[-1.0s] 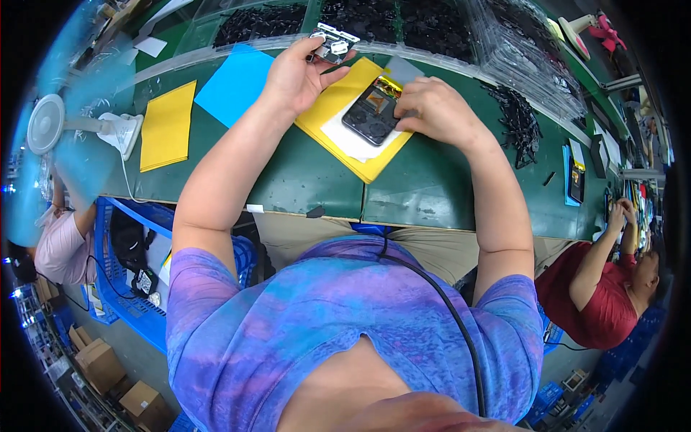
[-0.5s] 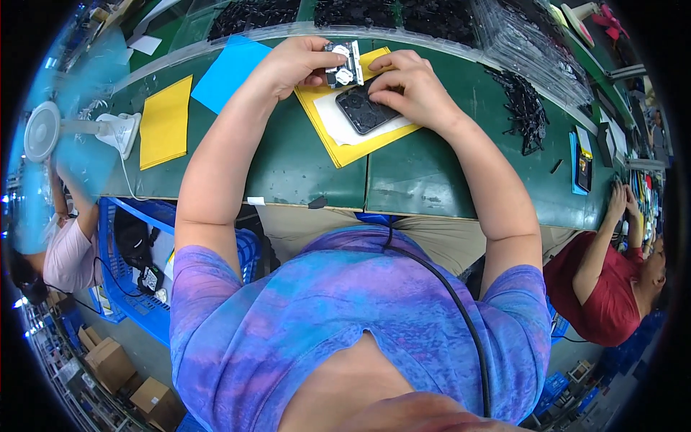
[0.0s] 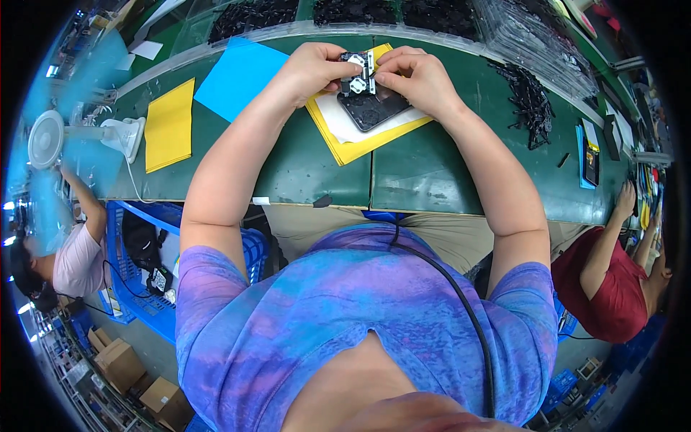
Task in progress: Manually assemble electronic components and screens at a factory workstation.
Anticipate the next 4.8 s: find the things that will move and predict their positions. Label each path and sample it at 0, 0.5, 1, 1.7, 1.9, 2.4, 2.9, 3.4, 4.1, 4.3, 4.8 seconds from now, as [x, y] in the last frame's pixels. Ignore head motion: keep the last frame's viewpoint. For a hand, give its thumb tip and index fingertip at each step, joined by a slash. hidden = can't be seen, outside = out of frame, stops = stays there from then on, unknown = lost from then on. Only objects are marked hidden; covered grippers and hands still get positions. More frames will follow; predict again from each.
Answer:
black plastic plate with white buttons: [357, 75] [360, 77] [363, 78] [361, 79] [360, 80] [359, 79] [362, 80] [361, 72] [370, 90] [367, 104] [411, 124]
black device housing with attached battery: [376, 106] [376, 106] [376, 106] [376, 106] [376, 106] [376, 106] [376, 106] [376, 106] [384, 106] [383, 106] [415, 112]
yellow pad: [360, 114] [360, 114] [360, 114] [360, 114] [360, 114] [360, 114] [360, 114] [360, 114] [360, 114] [373, 108] [403, 126]
white sheet: [344, 122] [344, 122] [344, 122] [344, 122] [344, 122] [344, 122] [344, 122] [344, 122] [344, 122] [352, 127] [401, 153]
left hand: [360, 69]/[357, 70] [365, 71]/[362, 69] [367, 73]/[364, 75] [365, 73]/[364, 75] [365, 73]/[364, 76] [364, 74]/[361, 76] [367, 73]/[366, 76] [372, 78]/[371, 71] [376, 87]/[389, 39] [348, 112]/[338, 90] [382, 142]/[373, 129]
right hand: [382, 77]/[381, 74] [380, 80]/[383, 76] [381, 78]/[385, 78] [381, 78]/[383, 77] [380, 78]/[384, 77] [379, 79]/[383, 79] [382, 76]/[387, 71] [380, 79]/[385, 74] [382, 75]/[393, 74] [398, 88]/[402, 80] [436, 142]/[436, 118]

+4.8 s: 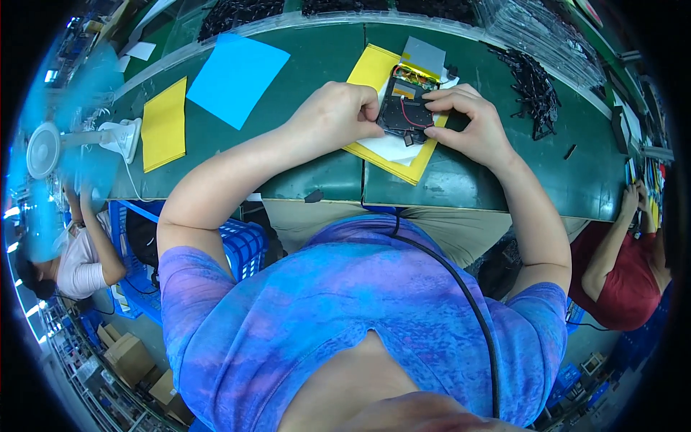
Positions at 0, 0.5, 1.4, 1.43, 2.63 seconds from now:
black plastic plate with white buttons: [406, 114] [410, 121] [410, 124] [411, 124] [417, 125]
left hand: [375, 133]/[365, 121] [384, 139]/[371, 125] [388, 142]/[403, 126] stops
right hand: [433, 133]/[432, 107] [434, 138]/[432, 114] [427, 130]/[432, 120] [429, 121]/[436, 116] [428, 119]/[429, 112]

